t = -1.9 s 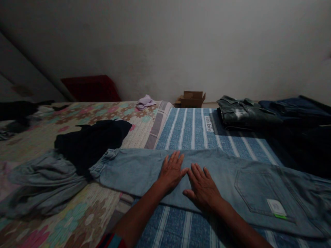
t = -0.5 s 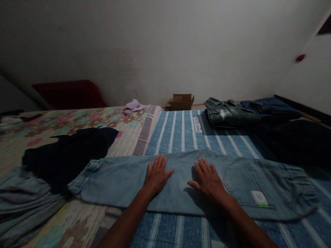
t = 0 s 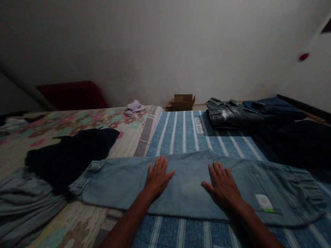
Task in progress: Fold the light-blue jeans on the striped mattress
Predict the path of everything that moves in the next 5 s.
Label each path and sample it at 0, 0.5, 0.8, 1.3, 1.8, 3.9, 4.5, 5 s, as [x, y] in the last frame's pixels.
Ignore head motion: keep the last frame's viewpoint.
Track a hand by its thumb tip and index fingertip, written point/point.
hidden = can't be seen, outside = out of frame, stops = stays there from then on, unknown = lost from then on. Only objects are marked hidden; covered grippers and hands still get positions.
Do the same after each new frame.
left hand: [172, 171]/[167, 159] [173, 173]/[166, 162] [191, 177]/[185, 162] unknown

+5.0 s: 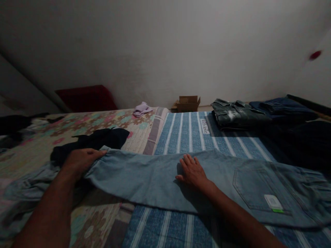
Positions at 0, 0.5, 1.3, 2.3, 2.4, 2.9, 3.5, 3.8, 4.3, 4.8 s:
light-blue jeans: [208, 181] [209, 181] [214, 185] [231, 182] stops
left hand: [105, 151]/[101, 156] [104, 150]/[99, 155] [144, 128]/[134, 131] [210, 178]/[213, 175] [209, 180]/[212, 175] [210, 190]/[213, 176] [215, 198]/[213, 178] [217, 200]/[213, 179] [217, 200]/[213, 179] [216, 199]/[214, 184]
right hand: [176, 176]/[180, 160] [172, 174]/[178, 159] [169, 194]/[171, 177] unknown

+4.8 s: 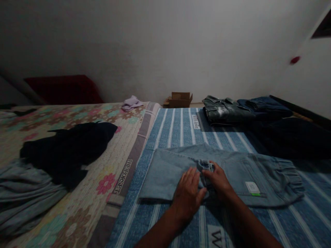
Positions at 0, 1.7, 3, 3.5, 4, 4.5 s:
light-blue jeans: [218, 174] [221, 175] [226, 175] [222, 176] [221, 175] [225, 174]
left hand: [203, 190]/[202, 176] [177, 188]/[173, 175] [188, 232]/[192, 224] [187, 153]/[186, 153] [185, 155]/[179, 151] [191, 155]/[183, 153]
right hand: [202, 169]/[204, 162] [224, 158]/[222, 147] [247, 157]/[243, 144] [254, 156]/[249, 144] [256, 157]/[251, 145] [269, 154]/[263, 140]

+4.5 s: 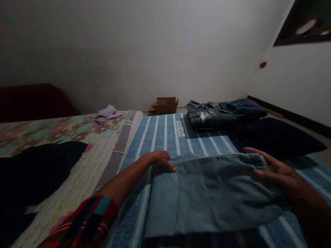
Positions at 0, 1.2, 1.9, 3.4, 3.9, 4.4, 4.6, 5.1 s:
light-blue jeans: [212, 193] [209, 187] [210, 185] [213, 190] [216, 190] stops
left hand: [175, 172]/[167, 169] [172, 167]/[167, 160] [171, 165]/[166, 159] [174, 165]/[174, 158] [191, 203]/[186, 179] stops
right hand: [253, 168]/[246, 149] [247, 168]/[245, 157] [255, 166]/[255, 154] [256, 170]/[257, 160] [256, 170]/[258, 160] [257, 171]/[256, 163] [258, 171]/[257, 162] [229, 175]/[226, 167]

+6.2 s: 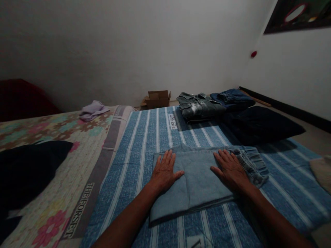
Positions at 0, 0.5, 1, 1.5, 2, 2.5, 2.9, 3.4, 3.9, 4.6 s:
left hand: [183, 171]/[175, 156] [185, 173]/[178, 157] [186, 176]/[179, 160] [194, 197]/[184, 174] [202, 213]/[190, 185] [193, 194]/[190, 176] [213, 171]/[208, 157] [220, 169]/[209, 156] [223, 170]/[208, 155] [223, 170]/[209, 156]
right hand: [212, 167]/[214, 155] [212, 167]/[214, 154] [213, 166]/[214, 155] [214, 167]/[215, 155] [214, 167]/[215, 156] [213, 166]/[213, 154] [214, 164]/[213, 154] [244, 169]/[260, 156] [265, 172]/[280, 168] [248, 176]/[250, 172]

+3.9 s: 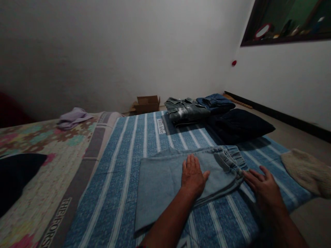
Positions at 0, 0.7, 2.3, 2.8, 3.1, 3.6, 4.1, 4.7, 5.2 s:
light-blue jeans: [188, 179] [191, 180] [192, 182] [176, 183] [168, 185] [165, 189] [166, 190] [166, 189] [168, 186]
left hand: [209, 171]/[196, 158] [210, 171]/[196, 158] [208, 197]/[198, 161] [200, 176]/[200, 166] [165, 164]/[176, 166] [155, 174]/[164, 171] [160, 181]/[161, 173] [158, 182]/[159, 173] [156, 180]/[156, 170]
right hand: [245, 169]/[259, 164] [231, 174]/[233, 171] [225, 169]/[230, 163] [194, 176]/[199, 167] [183, 189]/[179, 179] [178, 199]/[169, 194] [182, 200]/[170, 190] [182, 200]/[168, 192] [180, 201]/[166, 193]

